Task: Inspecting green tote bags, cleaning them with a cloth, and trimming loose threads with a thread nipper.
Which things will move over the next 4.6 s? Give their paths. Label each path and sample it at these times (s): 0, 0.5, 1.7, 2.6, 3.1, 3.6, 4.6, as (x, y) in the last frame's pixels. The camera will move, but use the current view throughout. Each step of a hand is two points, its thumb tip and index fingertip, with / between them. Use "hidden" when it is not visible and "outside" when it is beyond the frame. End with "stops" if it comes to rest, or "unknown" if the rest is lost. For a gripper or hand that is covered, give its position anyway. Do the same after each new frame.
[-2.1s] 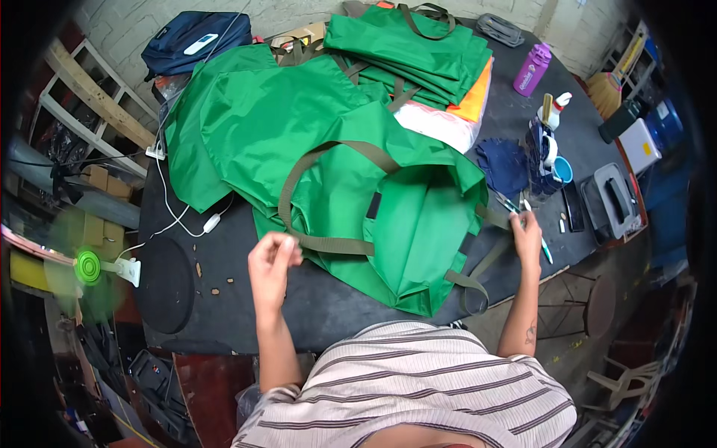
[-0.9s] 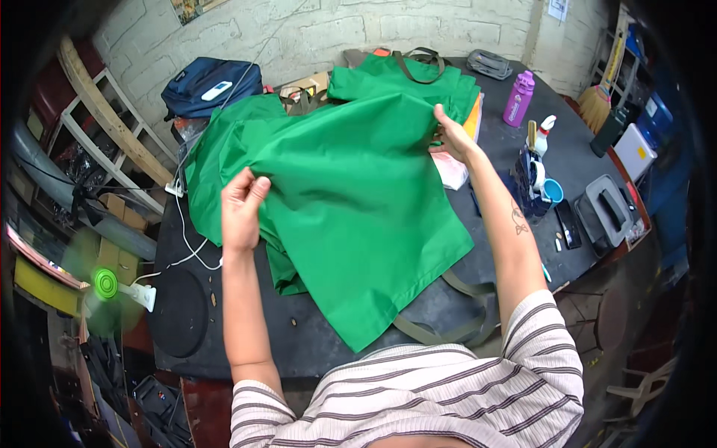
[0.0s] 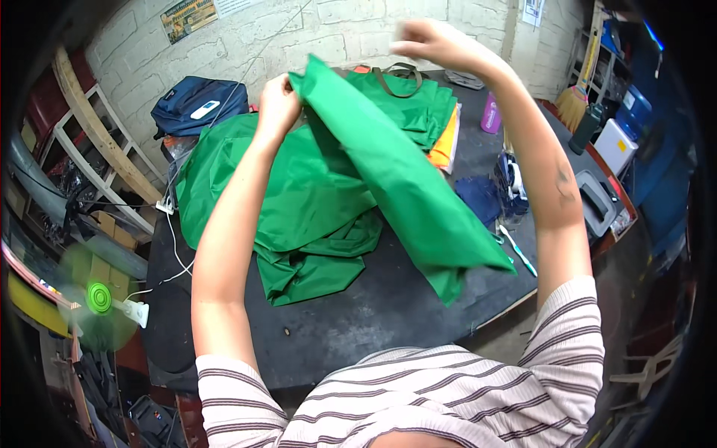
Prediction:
green tote bag with olive handles: (401, 179) (349, 136) (368, 93) (371, 216) (376, 231) (382, 241) (379, 251)
left hand: (304, 82)/(302, 83) (285, 50)/(280, 37) (203, 37)/(209, 13) (285, 287)/(274, 256) (291, 282)/(288, 276) (298, 290)/(290, 283) (301, 315)/(295, 310)
right hand: (392, 46)/(412, 52) (453, 164)/(438, 180) (515, 12)/(518, 27) (467, 252)/(470, 248) (477, 255)/(472, 249) (488, 253)/(489, 254) (465, 288)/(470, 270)

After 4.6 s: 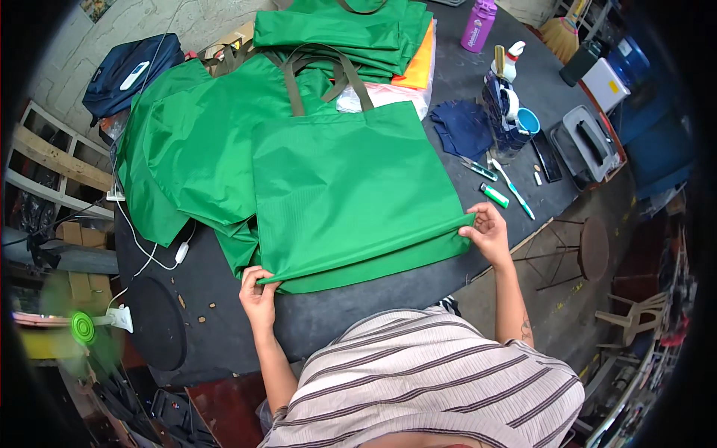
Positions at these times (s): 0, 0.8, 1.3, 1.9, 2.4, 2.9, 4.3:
green tote bag with olive handles: (356, 196) (353, 201) (351, 203) (349, 201) (353, 204) (355, 204) (375, 220)
navy blue cloth: (462, 127) (375, 234) (392, 165) (341, 152) (386, 163) (462, 141) (462, 141)
left hand: (278, 281)/(271, 277) (287, 283)/(277, 276) (291, 287)/(281, 280) (292, 288)/(284, 281) (291, 289)/(285, 282) (277, 278)/(271, 274) (291, 292)/(288, 291)
right hand: (459, 234)/(465, 212) (389, 243)/(389, 229) (384, 172)/(383, 157) (326, 158)/(320, 136) (403, 174)/(386, 165) (459, 253)/(468, 228) (494, 231)/(491, 237)

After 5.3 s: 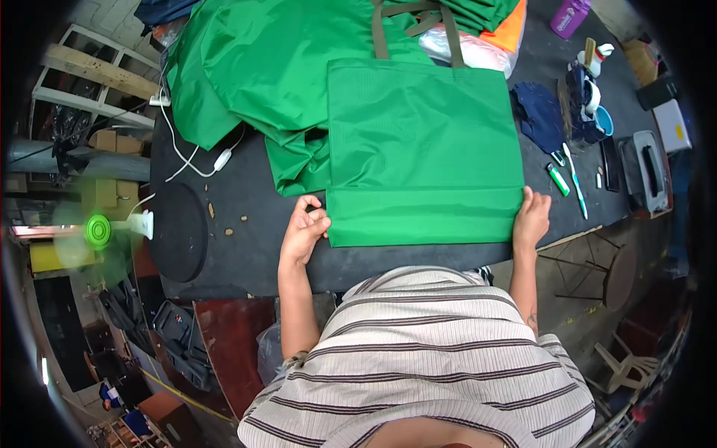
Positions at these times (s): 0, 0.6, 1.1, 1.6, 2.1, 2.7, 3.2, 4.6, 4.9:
green tote bag with olive handles: (423, 155) (430, 151) (419, 140) (419, 142) (420, 138) (413, 141) (421, 146) (429, 141) (432, 145)
left hand: (330, 221)/(318, 202) (421, 223)/(420, 190) (410, 207)/(394, 173) (367, 196)/(353, 167) (456, 182)/(452, 148) unknown

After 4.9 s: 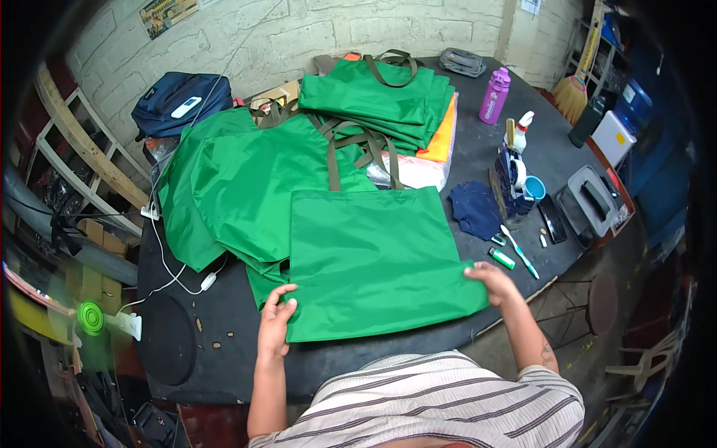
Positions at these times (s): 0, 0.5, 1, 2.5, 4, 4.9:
green tote bag with olive handles: (379, 263) (375, 211) outside (369, 108) stops
green tote bag with olive handles: (255, 185) (255, 185) (255, 185) (281, 227) (285, 235) (322, 267)
teal thread nipper: (497, 239) (497, 239) (497, 239) (497, 239) (450, 243) (456, 232)
left hand: (296, 302)/(294, 287) (131, 196)/(174, 198) outside (281, 296)/(279, 295) (391, 252)/(389, 242) (210, 262)/(203, 253)
right hand: (465, 271)/(464, 267) (567, 155)/(541, 164) outside (481, 257)/(484, 253) (436, 238)/(448, 230) (457, 232)/(457, 220)

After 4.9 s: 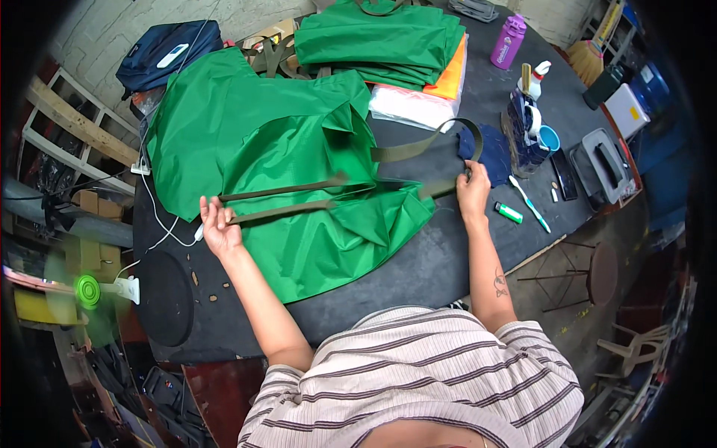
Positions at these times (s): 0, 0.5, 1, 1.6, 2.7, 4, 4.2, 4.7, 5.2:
green tote bag with olive handles: (323, 207) (338, 215) (356, 197) (355, 173) (349, 174) stops
teal thread nipper: (467, 175) (464, 166) (458, 188) (451, 209) (441, 210) (438, 202) (437, 200) (433, 201) (449, 165)
left hand: (204, 209)/(197, 200) (229, 214)/(214, 204) (372, 189)/(362, 139) (396, 190)/(408, 175) (417, 186)/(417, 184) (406, 191)/(406, 185) (406, 190)/(407, 185) (406, 190)/(407, 186) (414, 199)/(402, 195)
right hand: (467, 175)/(468, 163) (444, 170)/(445, 167) (436, 211)/(436, 198) (442, 206)/(446, 193) (437, 208)/(443, 199) (425, 200)/(430, 191) (425, 199)/(430, 192) (424, 197)/(429, 190) (434, 176)/(441, 143)

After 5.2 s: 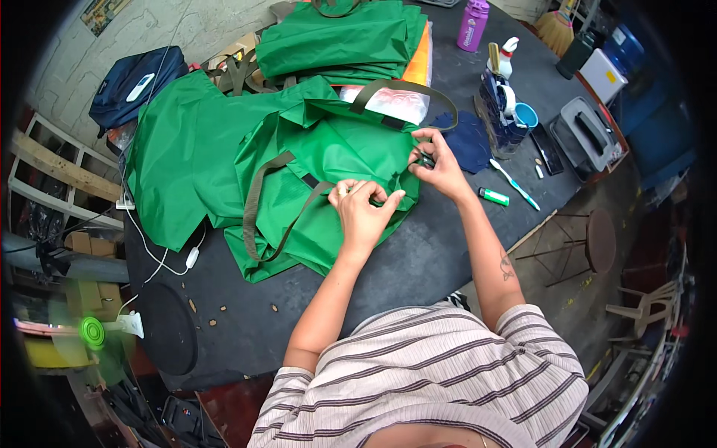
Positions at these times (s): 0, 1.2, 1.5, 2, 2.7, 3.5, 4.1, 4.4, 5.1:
teal thread nipper: (425, 159) (425, 180) (448, 166) (440, 170) (461, 173) (472, 210) stops
green lighter: (494, 196) (494, 196) (494, 196) (494, 196) (494, 196) (439, 183) (421, 171) (427, 192) (421, 196)
left hand: (394, 198)/(381, 196) (400, 192)/(398, 162) (397, 189)/(400, 162) (409, 164)/(407, 164) (443, 190)/(422, 195) (422, 217)/(400, 170) (383, 153)/(410, 163) (392, 155)/(418, 172) (405, 161)/(421, 177)
right hand: (411, 172)/(414, 137) (418, 180)/(423, 174) (430, 169)/(442, 150) (427, 173)/(435, 163) (455, 177)/(464, 168) (419, 181)/(437, 177) (404, 177)/(413, 164) (416, 189)/(426, 184) (413, 194)/(423, 187)

